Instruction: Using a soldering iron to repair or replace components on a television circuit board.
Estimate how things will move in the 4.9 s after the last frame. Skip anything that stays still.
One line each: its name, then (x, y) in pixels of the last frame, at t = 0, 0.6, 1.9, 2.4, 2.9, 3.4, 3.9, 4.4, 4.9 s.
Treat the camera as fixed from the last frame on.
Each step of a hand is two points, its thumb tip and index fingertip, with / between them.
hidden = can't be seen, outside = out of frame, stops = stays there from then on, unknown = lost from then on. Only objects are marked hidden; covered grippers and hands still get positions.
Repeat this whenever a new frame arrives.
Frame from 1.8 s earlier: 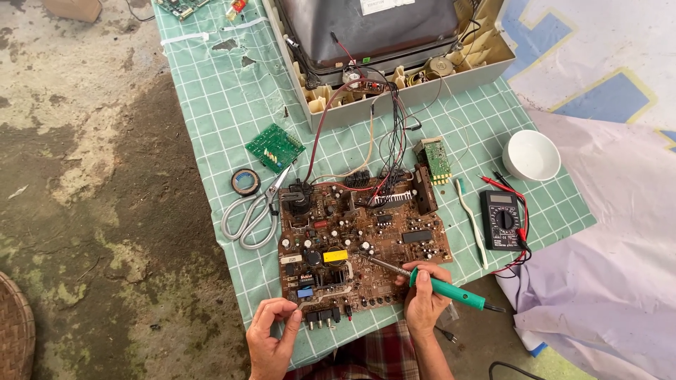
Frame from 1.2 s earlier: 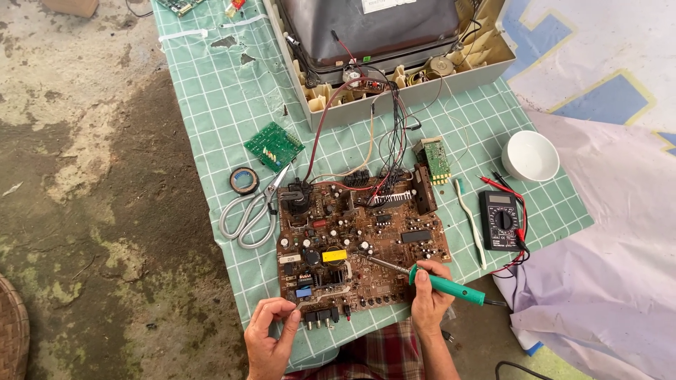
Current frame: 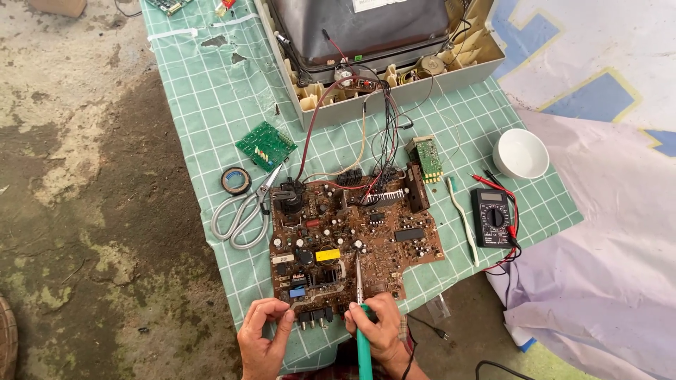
green-handled soldering iron: (362, 321) (365, 321) (375, 315) (373, 316) (372, 319) (437, 278) (437, 266) stops
right hand: (346, 313)/(352, 304) (351, 311)/(355, 303) (365, 323)/(373, 320) (365, 335)/(374, 325) (365, 343)/(374, 329) (454, 291)/(452, 282) (457, 272)/(453, 267) stops

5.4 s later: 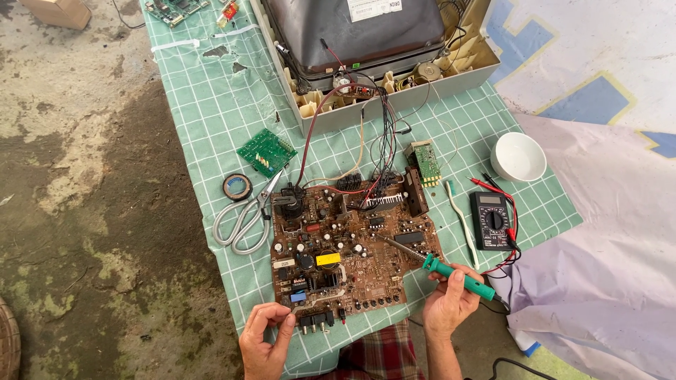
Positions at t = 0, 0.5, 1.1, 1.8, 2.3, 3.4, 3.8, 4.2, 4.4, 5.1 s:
green-handled soldering iron: (439, 267) (434, 266) (435, 269) (433, 271) (431, 270) (451, 278) (454, 279) (457, 279) (457, 279) (451, 279)
right hand: (459, 272)/(453, 268) (453, 271)/(449, 268) (454, 275)/(450, 273) (452, 276)/(449, 275) (448, 276)/(445, 273) (474, 281)/(467, 282) (478, 282)/(471, 284) (481, 284)/(475, 285) (480, 284)/(475, 285) (471, 287)/(468, 287)

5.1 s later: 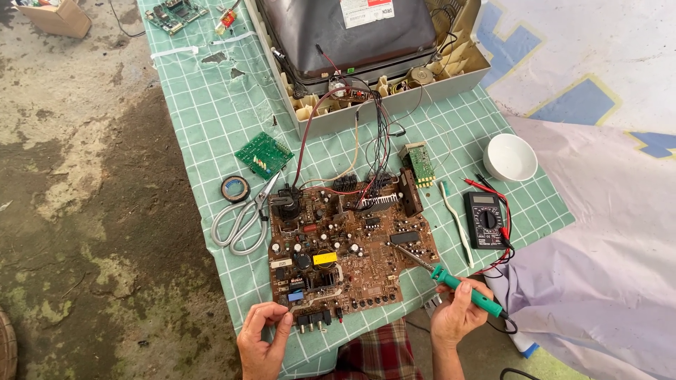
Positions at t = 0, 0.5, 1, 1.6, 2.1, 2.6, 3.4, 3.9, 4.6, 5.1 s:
green-handled soldering iron: (446, 278) (450, 282) (448, 284) (448, 282) (450, 284) (451, 283) (449, 282) (450, 281) (455, 292) (449, 296)
left hand: (288, 313)/(287, 312) (288, 314)/(286, 312) (288, 314)/(286, 312) (272, 317)/(271, 315) unknown
right hand: (466, 285)/(463, 285) (469, 287)/(466, 288) (467, 289)/(464, 289) (467, 288)/(462, 287) (470, 289)/(466, 287) (470, 287)/(466, 285) (468, 288)/(465, 287) (470, 288)/(467, 285) (476, 299)/(473, 299) (463, 300)/(462, 302)

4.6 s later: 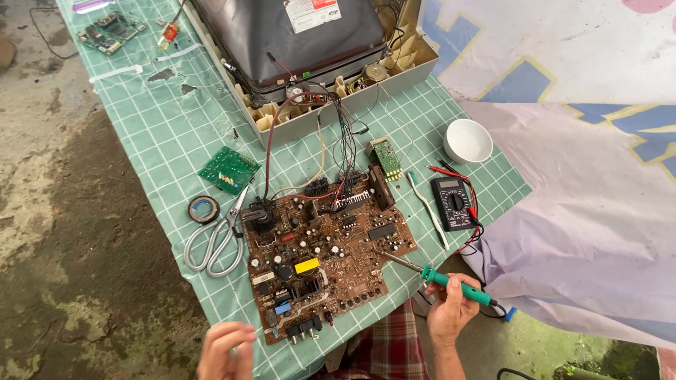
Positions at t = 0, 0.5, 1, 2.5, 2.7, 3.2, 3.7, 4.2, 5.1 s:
green-handled soldering iron: (435, 277) (430, 281) (438, 287) (444, 290) (442, 289) (452, 291) stops
left hand: (244, 341)/(254, 338) (280, 315)/(279, 314) stops
right hand: (455, 279)/(452, 280) (443, 282)/(443, 285) (452, 288)/(451, 291) (457, 295)/(457, 297) (456, 294)/(455, 297) (466, 295)/(464, 298) stops

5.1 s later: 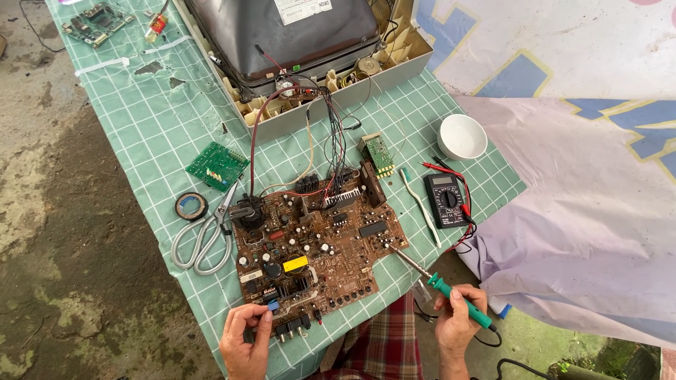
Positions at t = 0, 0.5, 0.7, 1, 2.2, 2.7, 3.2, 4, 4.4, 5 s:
green-handled soldering iron: (443, 287) (445, 287) (444, 285) (449, 289) (429, 289) (437, 292) (420, 298) (430, 306) (423, 302) (429, 304)
right hand: (455, 293)/(454, 295) (457, 293)/(457, 293) (456, 291)/(455, 292) (461, 296)/(460, 297) (437, 296)/(438, 297) (445, 299)/(447, 299) (417, 305)/(424, 304) (437, 313)/(439, 312) (431, 309)/(432, 307) (439, 310)/(439, 309)

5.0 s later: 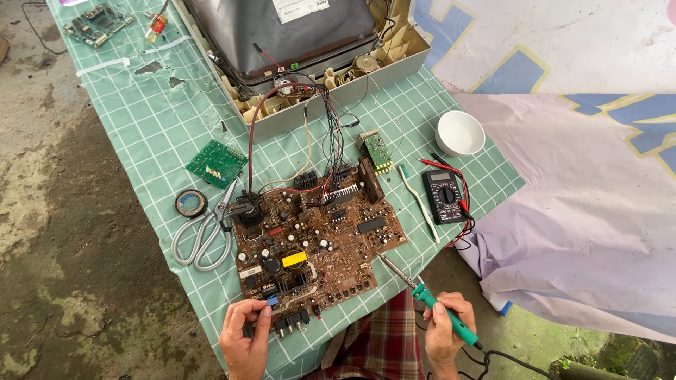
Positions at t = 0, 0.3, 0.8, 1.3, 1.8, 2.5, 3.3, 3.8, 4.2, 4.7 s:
green-handled soldering iron: (427, 299) (418, 290) (419, 288) (426, 292) (427, 293) (423, 283) (412, 304) (427, 293) (433, 288) (433, 278)
right hand: (437, 304)/(437, 303) (428, 295)/(427, 294) (429, 293)/(428, 292) (439, 297)/(438, 296) (440, 298)/(439, 298) (436, 288)/(434, 289) (420, 313)/(421, 310) (445, 292)/(444, 297) (450, 286)/(449, 292) (447, 273)/(446, 278)

